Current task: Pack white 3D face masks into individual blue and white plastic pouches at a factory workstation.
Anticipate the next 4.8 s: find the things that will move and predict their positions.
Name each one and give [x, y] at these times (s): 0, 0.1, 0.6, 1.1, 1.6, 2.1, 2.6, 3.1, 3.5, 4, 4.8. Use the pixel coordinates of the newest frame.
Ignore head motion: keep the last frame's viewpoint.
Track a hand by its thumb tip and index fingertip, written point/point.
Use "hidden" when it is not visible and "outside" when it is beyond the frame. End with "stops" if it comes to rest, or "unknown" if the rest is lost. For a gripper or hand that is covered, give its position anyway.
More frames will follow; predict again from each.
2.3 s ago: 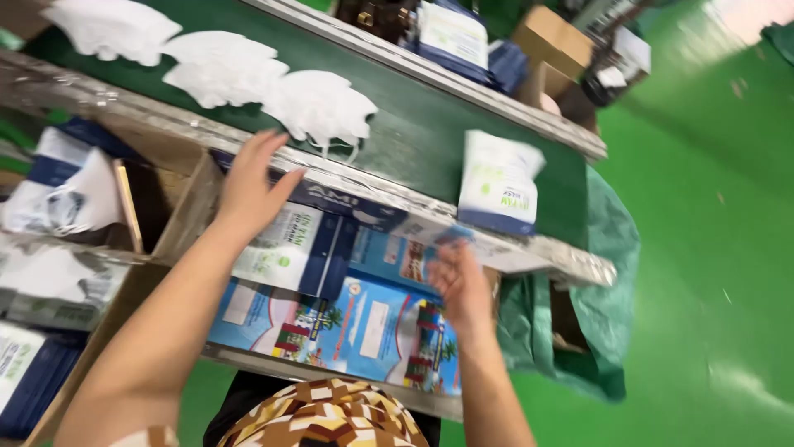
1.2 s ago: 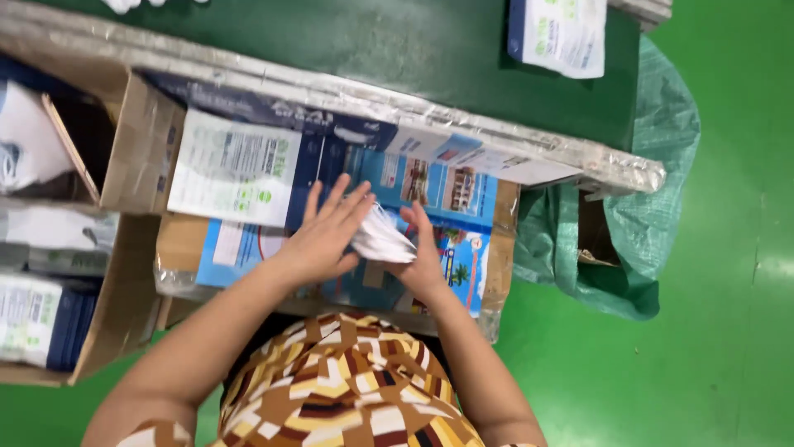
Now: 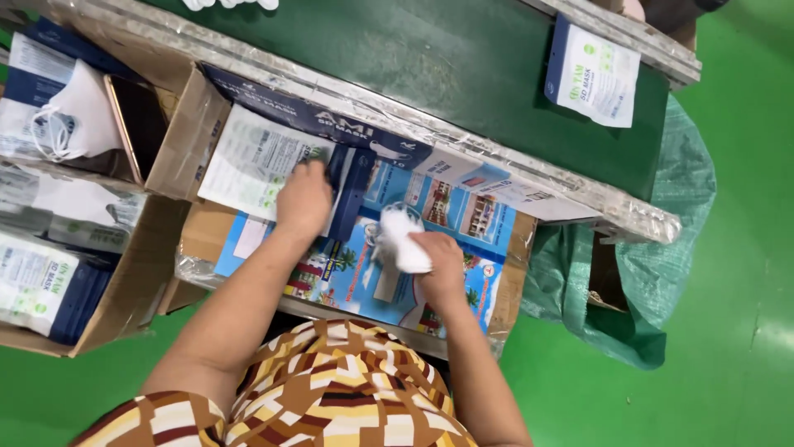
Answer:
blue and white mask pouch: [270, 168] [267, 166] [351, 199] [375, 262] [367, 274] [364, 274] [374, 251] [580, 81] stops
stack of white masks: [230, 4] [230, 4] [230, 4] [230, 4] [230, 4] [230, 4] [230, 4] outside [432, 212] [411, 242] [401, 226]
blue and white mask pouch: hidden hidden [295, 173] [295, 173] [295, 173] [295, 173] [295, 173] [295, 173] [295, 173] [295, 173] [259, 167]
left hand: [328, 184]/[321, 175] [320, 174]/[312, 171] [384, 246]/[378, 241] [392, 238]/[392, 234] [387, 255]/[385, 246] [382, 253]/[376, 246] [382, 225]/[377, 219] [360, 37]/outside [406, 210]/[416, 185] [391, 252]/[420, 205] [314, 182]/[308, 170]
right hand: [419, 255]/[411, 236] [413, 261]/[403, 243] [400, 235]/[403, 228] [393, 276]/[388, 277] [394, 254]/[397, 251] [393, 259]/[395, 246] [405, 258]/[412, 254] [437, 238]/[428, 226] [439, 223]/[455, 186] [387, 264]/[410, 225] [414, 248]/[414, 229]

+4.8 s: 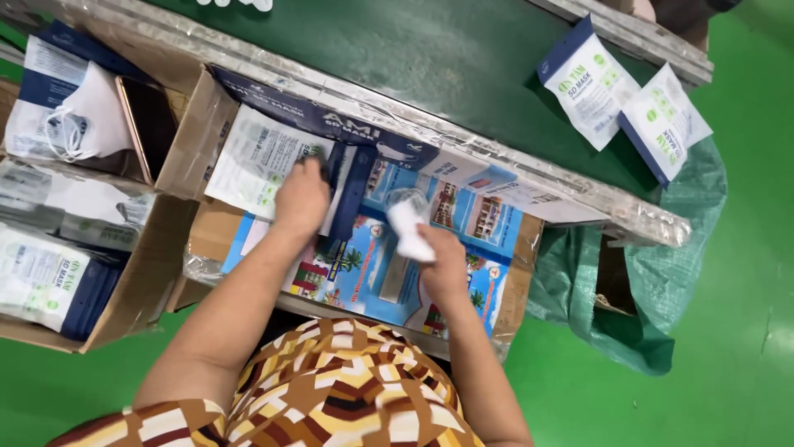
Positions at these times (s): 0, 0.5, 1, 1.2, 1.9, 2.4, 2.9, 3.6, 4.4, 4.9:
stack of white masks: [409, 227] [391, 250] [430, 231] [439, 277] hidden hidden hidden hidden hidden hidden
blue and white mask pouch: [270, 168] [373, 187] [453, 219] [485, 288] [534, 311] [453, 225] [653, 134] stops
stack of white masks: [236, 4] [236, 4] [236, 4] [236, 4] [236, 4] [236, 4] outside [411, 230] [400, 241] [400, 253]
left hand: [322, 183]/[317, 171] [375, 240]/[369, 232] [386, 229]/[386, 210] [397, 236]/[394, 231] [374, 242]/[377, 230] [370, 194]/[372, 181] outside [382, 250]/[381, 175] [375, 245]/[401, 192] [360, 234]/[389, 210]
right hand: [421, 249]/[422, 230] [401, 234]/[410, 225] [381, 253]/[381, 240] [381, 271]/[382, 253] [409, 267]/[421, 229] [437, 243]/[432, 234] [453, 243]/[445, 236] [421, 248]/[428, 230] [388, 267]/[404, 222] [405, 259]/[397, 238]

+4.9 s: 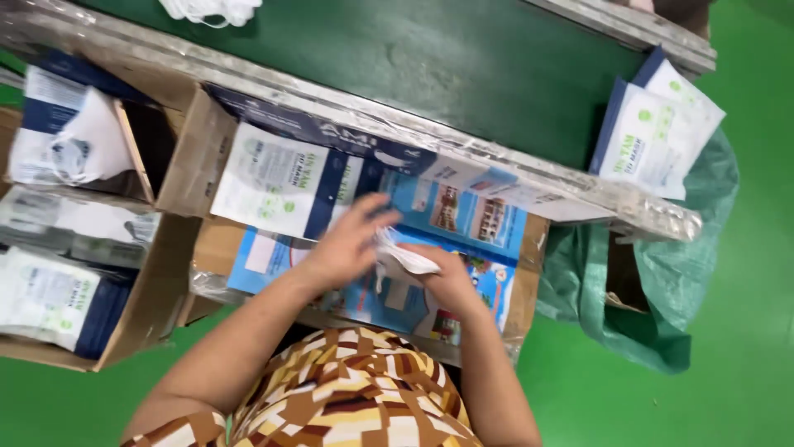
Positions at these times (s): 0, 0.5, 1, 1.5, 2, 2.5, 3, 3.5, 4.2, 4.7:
stack of white masks: [403, 258] [397, 235] [412, 246] hidden hidden hidden hidden hidden hidden hidden
blue and white mask pouch: [278, 183] [266, 174] [362, 194] [375, 274] [380, 282] [501, 155] [664, 110] stops
stack of white masks: [211, 10] [211, 10] [211, 10] [211, 10] [211, 10] [211, 10] outside [417, 236] [420, 254] [442, 235]
left hand: [365, 239]/[392, 214] [314, 187]/[309, 177] [372, 234]/[360, 232] [394, 249]/[395, 248] [392, 258]/[392, 249] [322, 93]/[300, 55] [263, 9]/outside [372, 236]/[365, 169] [391, 269]/[425, 231] [362, 220]/[357, 211]
right hand: [411, 262]/[402, 241] [420, 246]/[417, 229] [406, 240]/[415, 231] [391, 296]/[391, 277] [399, 260]/[399, 255] [506, 213]/[494, 195] [463, 242]/[451, 232] [428, 252]/[439, 228] [406, 263]/[410, 241] [442, 250]/[447, 225]

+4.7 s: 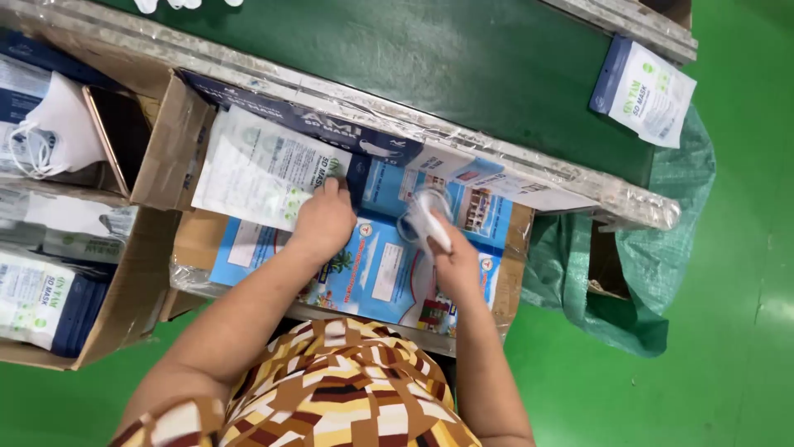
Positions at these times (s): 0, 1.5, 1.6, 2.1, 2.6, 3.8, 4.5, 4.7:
blue and white mask pouch: [275, 171] [359, 275] [358, 289] [356, 279] [371, 203] [636, 53] stops
stack of white masks: [186, 4] [186, 4] [186, 4] [186, 4] [186, 4] [401, 223] [401, 245] [402, 242]
left hand: [347, 209]/[341, 200] [371, 233]/[370, 225] [380, 242]/[380, 236] [376, 244]/[371, 231] [325, 157]/[324, 150] [380, 234]/[367, 155] [379, 235]/[409, 200] [372, 250]/[410, 224]
right hand: [428, 238]/[433, 213] [376, 261]/[381, 249] [388, 248]/[397, 221] [382, 241]/[385, 239] [418, 231]/[421, 229] [413, 244]/[437, 218] [392, 251]/[397, 231] [393, 256]/[392, 240]

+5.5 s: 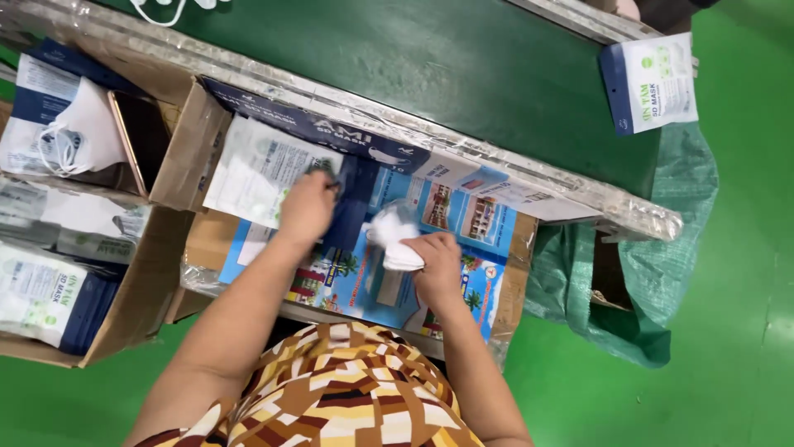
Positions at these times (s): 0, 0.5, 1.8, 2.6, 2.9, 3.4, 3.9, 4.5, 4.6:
stack of white masks: [396, 240] [417, 230] hidden hidden hidden hidden hidden hidden hidden
blue and white mask pouch: [275, 174] [357, 216] [327, 276] [363, 240] [615, 105] stops
stack of white masks: [174, 7] [174, 7] [174, 7] [174, 7] outside [388, 118] [413, 239] [431, 265] [523, 294]
left hand: [327, 190]/[325, 186] [384, 247]/[378, 239] [374, 227]/[367, 211] [365, 200]/[360, 190] [270, 33]/outside [354, 142]/[370, 132] [391, 262]/[411, 203] [355, 215]/[375, 187] [349, 211]/[354, 192]
right hand: [408, 261]/[402, 243] [402, 235]/[404, 230] [391, 268]/[396, 250] [439, 244]/[437, 234] [473, 228]/[460, 218] [483, 221]/[450, 188] [393, 258]/[435, 213] [460, 250]/[449, 245] [482, 244]/[464, 241]

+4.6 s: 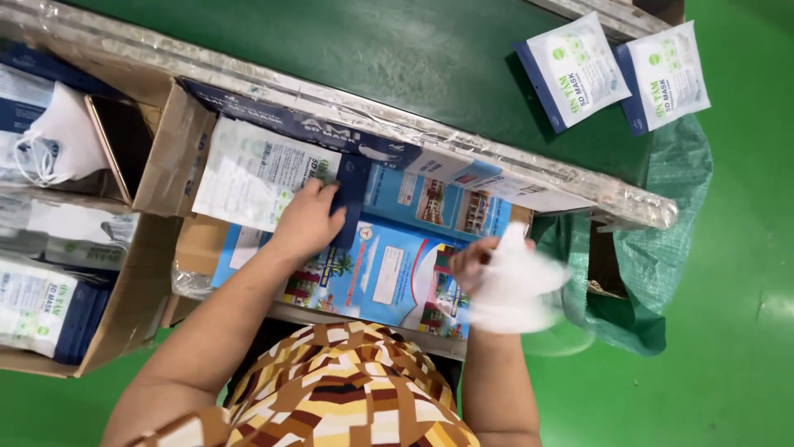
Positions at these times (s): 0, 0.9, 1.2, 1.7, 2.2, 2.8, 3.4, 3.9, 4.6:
stack of white masks: [515, 283] [365, 246] [398, 220] hidden hidden hidden hidden hidden hidden
blue and white mask pouch: [273, 176] [324, 190] [320, 217] [357, 263] [350, 280] [410, 187] [484, 127] [511, 78] [511, 78]
stack of white masks: outside outside outside outside outside outside outside [382, 226] [410, 240]
left hand: [338, 205]/[342, 186] [353, 227]/[352, 219] [369, 240]/[360, 236] [371, 233]/[371, 231] [376, 245]/[375, 234] [268, 49]/outside [231, 11]/outside [356, 243]/[360, 179] [345, 210]/[357, 187]
right hand: [475, 234]/[457, 232] [373, 249]/[375, 225] [385, 229]/[384, 225] [375, 263]/[369, 246] [383, 248]/[383, 244] [488, 193]/[476, 171] [510, 191]/[488, 173] [395, 245]/[407, 214] [417, 249]/[413, 237]

